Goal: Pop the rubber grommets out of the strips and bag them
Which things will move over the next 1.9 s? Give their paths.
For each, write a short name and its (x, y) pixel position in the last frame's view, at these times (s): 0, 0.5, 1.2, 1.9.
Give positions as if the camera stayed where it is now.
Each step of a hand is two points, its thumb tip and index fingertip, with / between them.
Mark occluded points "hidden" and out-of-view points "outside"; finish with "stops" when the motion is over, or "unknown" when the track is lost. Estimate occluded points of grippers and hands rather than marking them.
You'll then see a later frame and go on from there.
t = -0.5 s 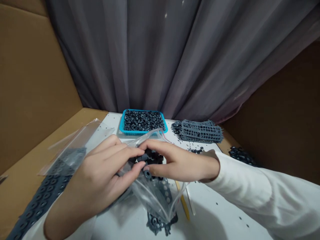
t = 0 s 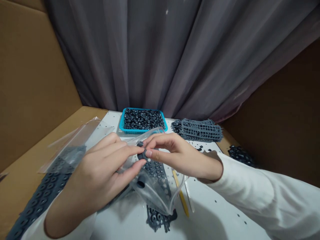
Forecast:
handful of black rubber grommets: (142, 152) (145, 151) (150, 149) (150, 156)
left hand: (139, 159)/(144, 152) (140, 156)/(147, 150) (143, 154)/(151, 144) (138, 155)/(144, 158)
right hand: (143, 154)/(146, 159) (146, 149)/(147, 156) (152, 144)/(154, 152) (150, 157)/(153, 162)

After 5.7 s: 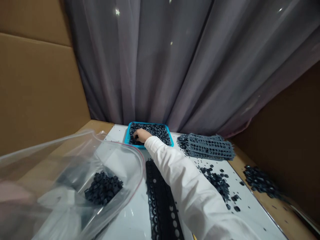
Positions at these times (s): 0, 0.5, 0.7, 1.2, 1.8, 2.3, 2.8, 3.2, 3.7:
clear zip bag of grommets: hidden hidden hidden (127, 182) (132, 180) (137, 191) (135, 196) (132, 199) (132, 202)
handful of black rubber grommets: (135, 138) (140, 132) (143, 130) (154, 125) (165, 126) (158, 152) (159, 163) (153, 160) (145, 165)
right hand: (134, 139)/(134, 137) (138, 133)/(137, 131) (140, 131)/(139, 129) (150, 126)/(151, 124) (163, 124)/(162, 122) (159, 149)/(155, 145) (161, 159)/(156, 154) (153, 161)/(152, 154) (148, 160)/(142, 158)

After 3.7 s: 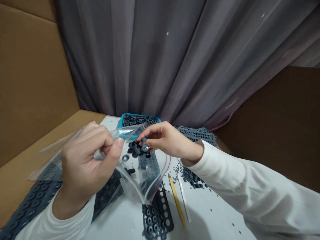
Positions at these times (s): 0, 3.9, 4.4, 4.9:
clear zip bag of grommets: (127, 173) hidden (78, 153) (79, 159)
right hand: (141, 143)/(136, 141) (135, 135)/(133, 119) unknown

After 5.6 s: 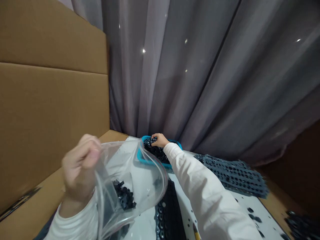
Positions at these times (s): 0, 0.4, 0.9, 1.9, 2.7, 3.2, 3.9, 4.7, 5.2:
clear zip bag of grommets: (127, 187) (138, 189) (138, 185) (135, 196) (119, 191) (120, 196) (122, 205) (159, 239) (134, 173)
handful of black rubber grommets: (151, 141) (157, 143) (159, 140) (157, 155) hidden hidden hidden hidden hidden
left hand: (97, 146)/(95, 164) (141, 148)/(133, 158) (128, 143)/(127, 152) (144, 152)/(144, 154) (96, 153)/(94, 153) unknown
right hand: (152, 145)/(151, 141) (152, 143)/(153, 141) (159, 142)/(159, 140) (156, 165)/(156, 159) (148, 151)/(138, 153) (154, 191)/(152, 189) (157, 194)/(153, 183) (177, 135)/(170, 140) (162, 121)/(155, 119)

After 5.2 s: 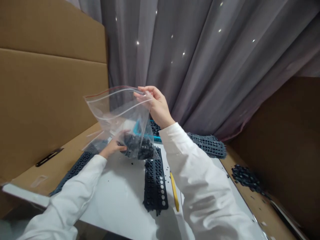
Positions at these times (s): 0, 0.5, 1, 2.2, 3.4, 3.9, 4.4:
clear zip bag of grommets: (129, 127) (134, 136) (128, 144) (132, 141) (129, 139) (134, 138) (134, 139)
empty clear zip bags: (96, 142) (96, 142) (96, 142) (96, 142) (96, 142) (102, 137) (112, 105)
left hand: (129, 149)/(130, 132) (124, 136)/(122, 140) (92, 162)/(108, 154) (121, 128)/(121, 129) (112, 118)/(112, 116) (104, 135)/(96, 136) (112, 100)/(106, 100)
right hand: (141, 89)/(139, 91) (146, 139)/(147, 133) (142, 140)/(145, 131) (149, 138)/(148, 140) (152, 136)/(152, 130) (156, 133)/(155, 129) (160, 131)/(156, 128)

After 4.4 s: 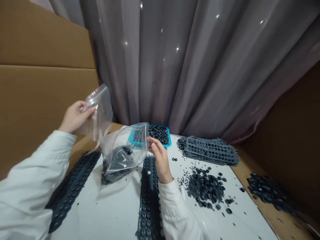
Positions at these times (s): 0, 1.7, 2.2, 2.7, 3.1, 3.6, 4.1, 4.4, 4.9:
clear zip bag of grommets: (122, 153) (125, 157) (125, 157) (116, 145) (107, 136) (109, 132) (107, 148) (103, 155) (103, 155)
right hand: (152, 143)/(149, 138) (171, 141)/(173, 134) (176, 140)/(175, 138) (133, 137)/(130, 126) (128, 99)/(126, 101) (135, 131)/(135, 128) (138, 132)/(138, 130) (146, 135)/(144, 132) (161, 189)/(160, 194)

